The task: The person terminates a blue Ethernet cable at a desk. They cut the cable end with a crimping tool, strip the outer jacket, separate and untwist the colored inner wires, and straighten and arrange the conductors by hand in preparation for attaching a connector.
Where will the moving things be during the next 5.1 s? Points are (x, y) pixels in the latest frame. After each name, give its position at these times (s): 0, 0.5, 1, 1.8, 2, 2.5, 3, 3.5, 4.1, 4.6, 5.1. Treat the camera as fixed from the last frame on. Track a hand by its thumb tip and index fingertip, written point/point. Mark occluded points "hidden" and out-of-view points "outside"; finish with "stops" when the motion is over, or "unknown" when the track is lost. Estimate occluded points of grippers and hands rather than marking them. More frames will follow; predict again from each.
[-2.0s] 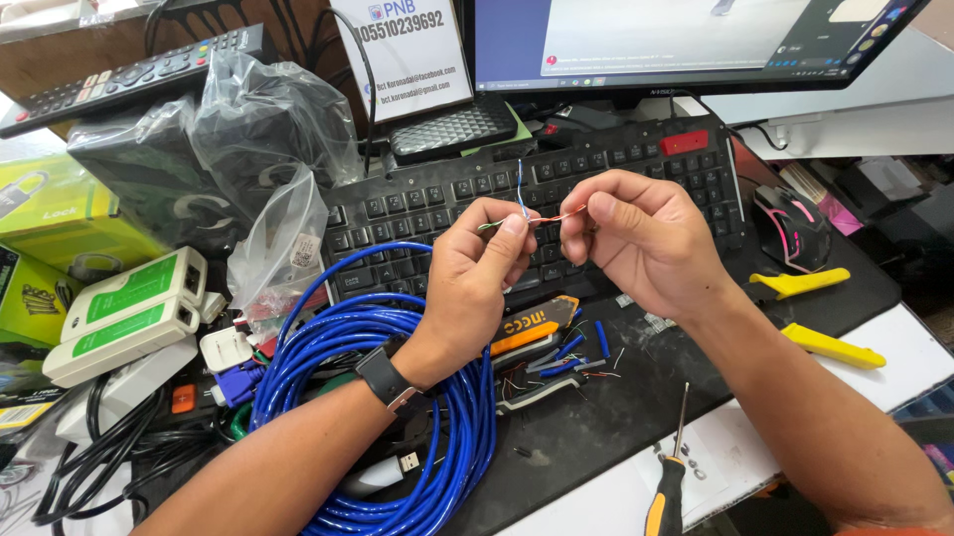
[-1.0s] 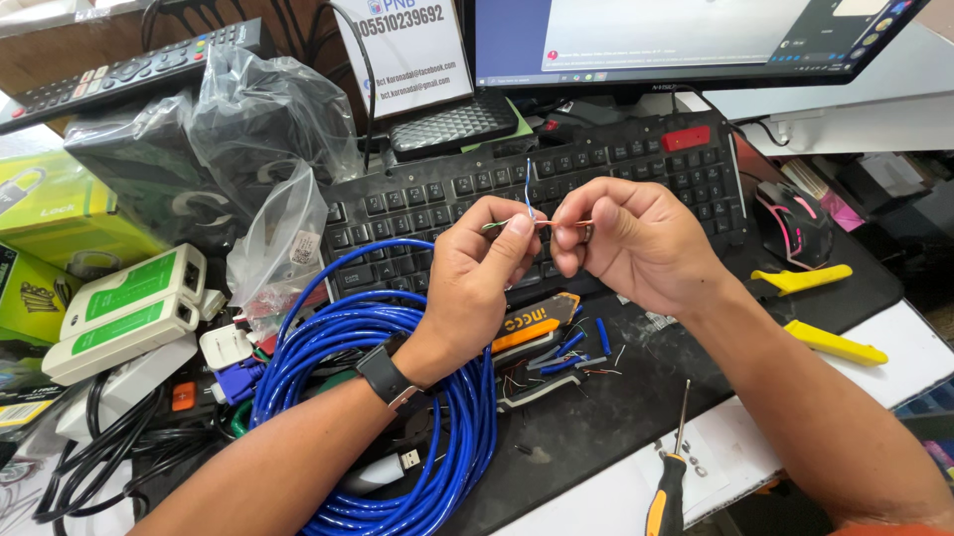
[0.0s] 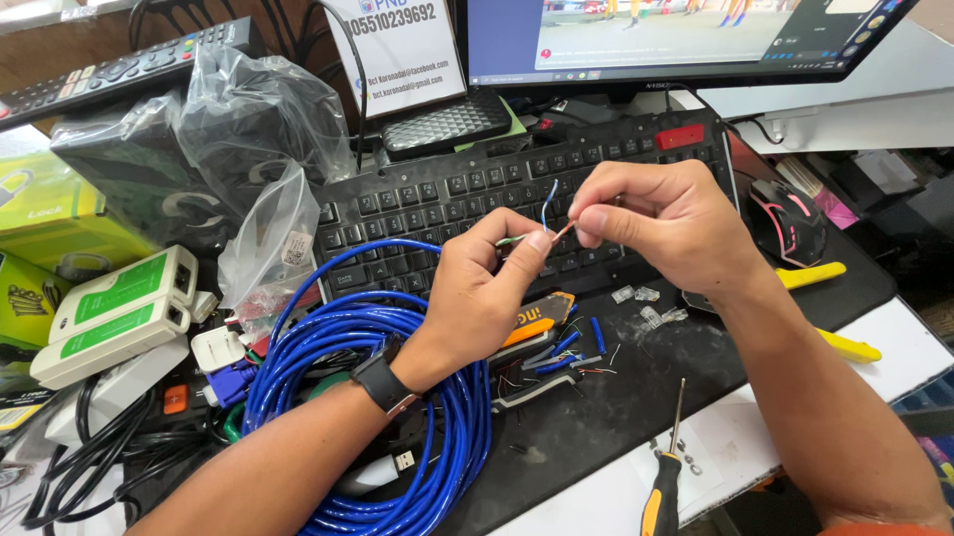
left hand: (543, 241)/(547, 247) (535, 237)/(550, 242) (520, 223)/(539, 241) (524, 222)/(531, 247) (543, 239)/(547, 253) (548, 235)/(541, 252) (524, 228)/(528, 251) (530, 228)/(535, 240) (536, 246)/(543, 258) (543, 248)/(552, 267) (539, 243)/(550, 271)
right hand: (590, 219)/(578, 220) (601, 212)/(582, 211) (577, 254)/(563, 261) (574, 228)/(559, 228) (587, 228)/(574, 237) (580, 249)/(582, 234) (575, 259)/(578, 247) (609, 189)/(586, 203) (555, 234)/(558, 247) (610, 223)/(589, 232) (614, 227)/(599, 235)

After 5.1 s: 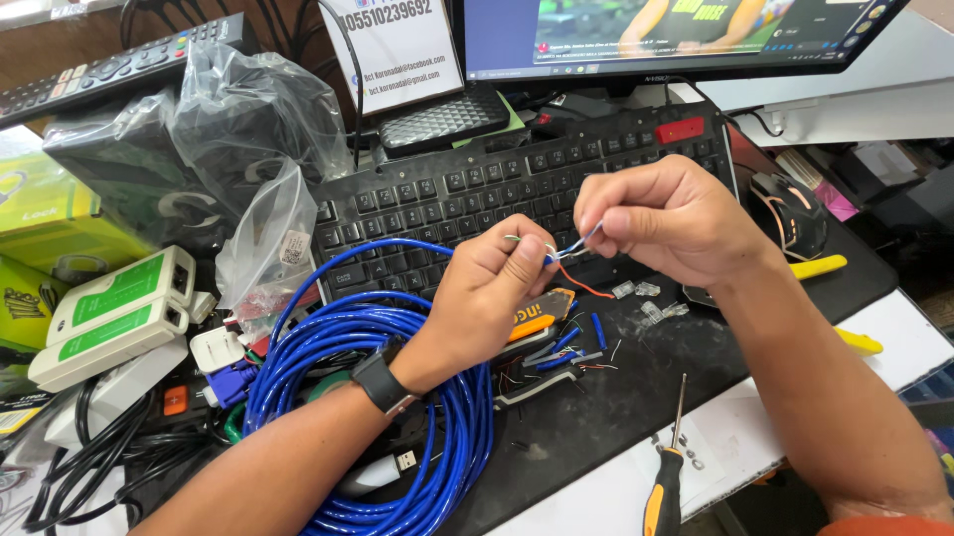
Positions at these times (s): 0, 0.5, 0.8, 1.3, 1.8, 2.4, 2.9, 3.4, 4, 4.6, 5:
left hand: (538, 239)/(550, 267) (538, 245)/(539, 285) (535, 246)/(539, 285) (539, 249)/(544, 284) (539, 248)/(546, 289) (535, 236)/(542, 276) (511, 220)/(525, 239) (548, 249)/(539, 214) (542, 238)/(538, 212) (543, 234)/(539, 210) (547, 244)/(546, 216)
right hand: (614, 222)/(599, 231) (577, 236)/(600, 227) (606, 195)/(614, 195) (591, 219)/(582, 219) (601, 224)/(576, 227) (621, 218)/(575, 209) (563, 244)/(575, 228) (568, 219)/(589, 217) (566, 240)/(574, 248) (550, 264)/(566, 256) (601, 189)/(584, 190)

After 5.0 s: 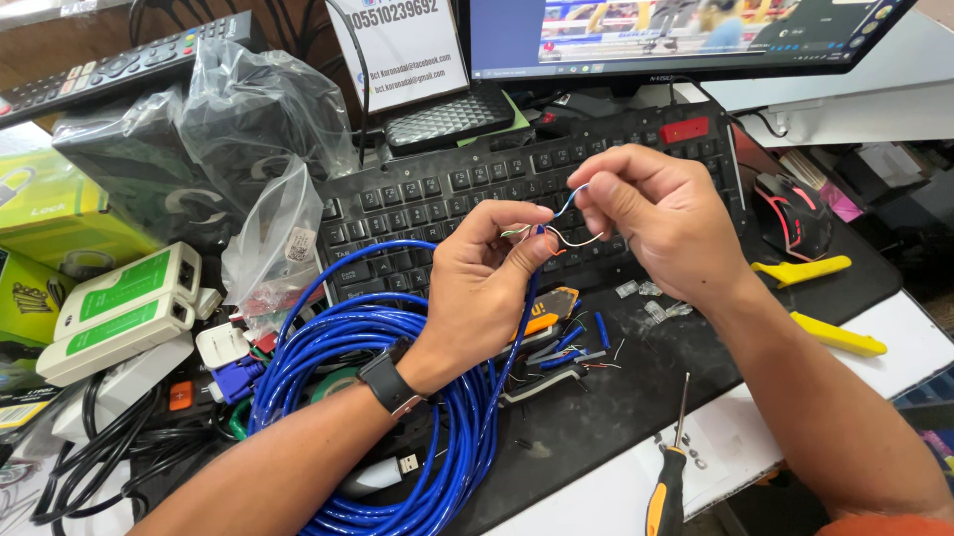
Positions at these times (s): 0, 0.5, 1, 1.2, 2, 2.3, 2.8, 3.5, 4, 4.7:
left hand: (549, 243)/(549, 216) (542, 232)/(544, 209) (535, 231)/(546, 222) (550, 241)/(563, 233) (540, 235)/(556, 228) (535, 234)/(545, 236) (537, 231)/(549, 229) (528, 225)/(542, 224) (533, 226)/(549, 232) (522, 224)/(536, 222)
right hand: (604, 188)/(586, 190) (600, 209)/(583, 221) (582, 203)/(591, 195) (597, 211)/(595, 215) (595, 243)/(585, 227) (575, 223)/(583, 211) (591, 200)/(586, 205) (585, 216)/(600, 210) (584, 204)/(601, 176) (562, 246)/(571, 223)

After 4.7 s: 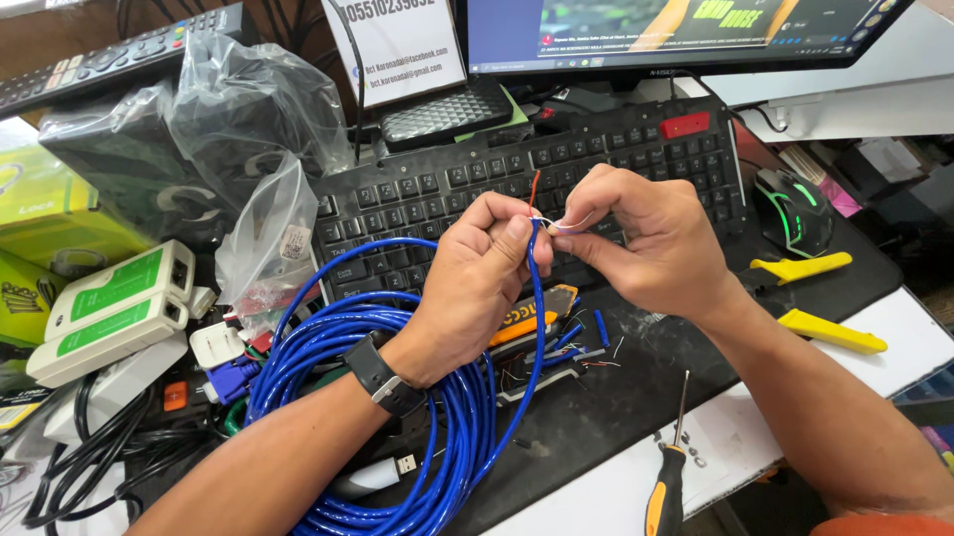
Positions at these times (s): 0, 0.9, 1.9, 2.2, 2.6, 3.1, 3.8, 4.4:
blue Ethernet cable: (365, 320) (371, 318) (369, 319) (366, 318) (367, 317) (377, 347) (406, 347) (367, 308)
left hand: (521, 220)/(535, 217) (565, 247)/(569, 229) (547, 233)/(548, 213) (538, 224)/(538, 207) (554, 243)/(558, 222) (533, 238)/(540, 214) (514, 204)/(516, 191) (540, 227)/(532, 202)
right hand: (561, 242)/(570, 219) (586, 238)/(573, 209) (577, 195)/(581, 180) (553, 293)/(525, 260) (536, 252)/(523, 254) (534, 256)/(525, 262) stops

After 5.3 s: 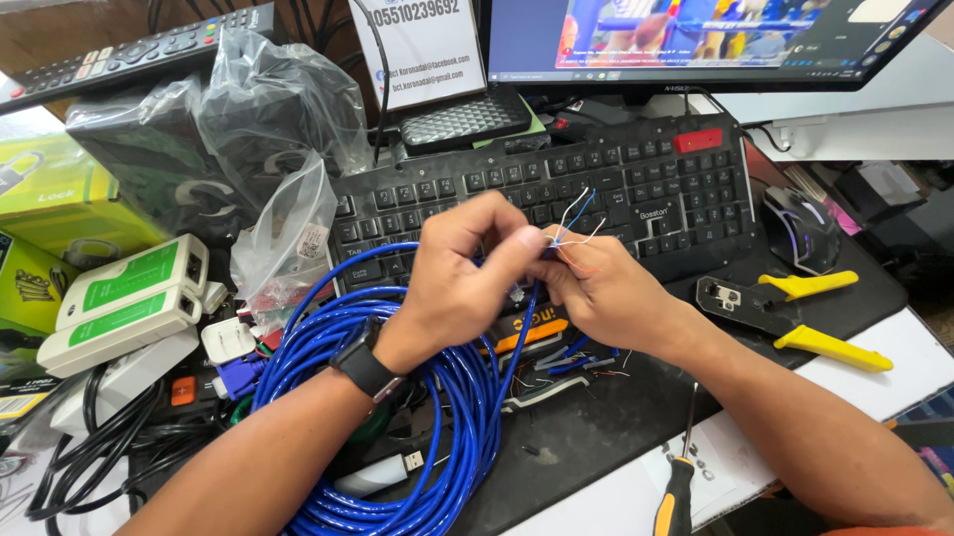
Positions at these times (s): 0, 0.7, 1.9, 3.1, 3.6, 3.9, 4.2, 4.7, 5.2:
left hand: (531, 236)/(521, 246) (543, 250)/(551, 234) (551, 254)/(552, 240) (537, 226)/(545, 244) (554, 250)/(547, 242) (547, 243)/(547, 241) (547, 241)/(548, 236) (520, 232)/(509, 238) (544, 242)/(556, 198)
right hand: (542, 268)/(530, 268) (546, 260)/(534, 257) (552, 253)/(535, 241) (546, 257)/(535, 260) (544, 256)/(529, 246) (540, 262)/(533, 270) (547, 255)/(541, 278) (554, 242)/(543, 260) (553, 255)/(544, 277)

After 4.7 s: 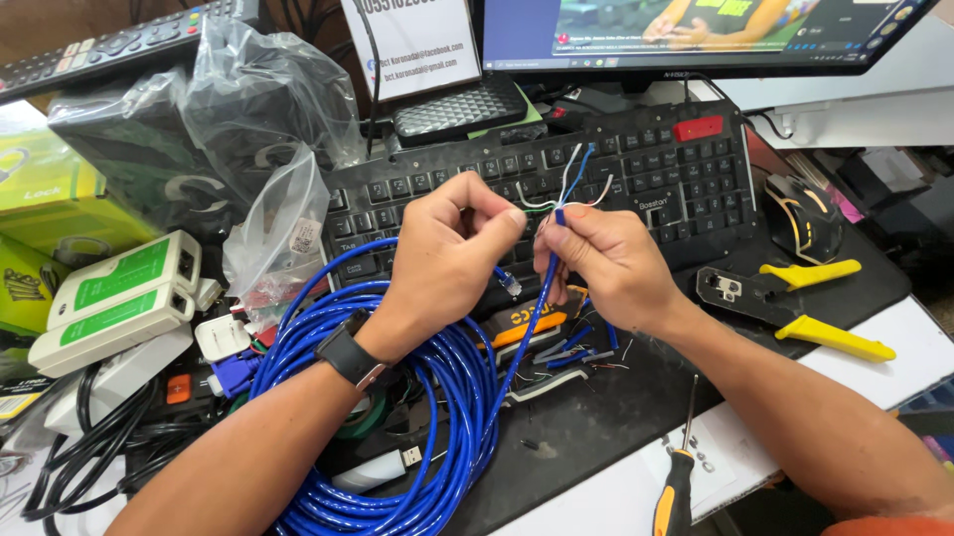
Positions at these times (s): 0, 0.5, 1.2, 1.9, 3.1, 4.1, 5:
left hand: (519, 223)/(507, 229) (543, 233)/(555, 188) (530, 223)/(535, 213) (540, 240)/(545, 233) (547, 229)/(547, 213) (542, 227)/(536, 216) (520, 238)/(507, 197)
right hand: (554, 233)/(542, 251) (553, 246)/(544, 268) (559, 247)/(539, 257) (567, 269)/(541, 269) (560, 240)/(548, 246) (545, 245)/(539, 243) (542, 256)/(538, 257)

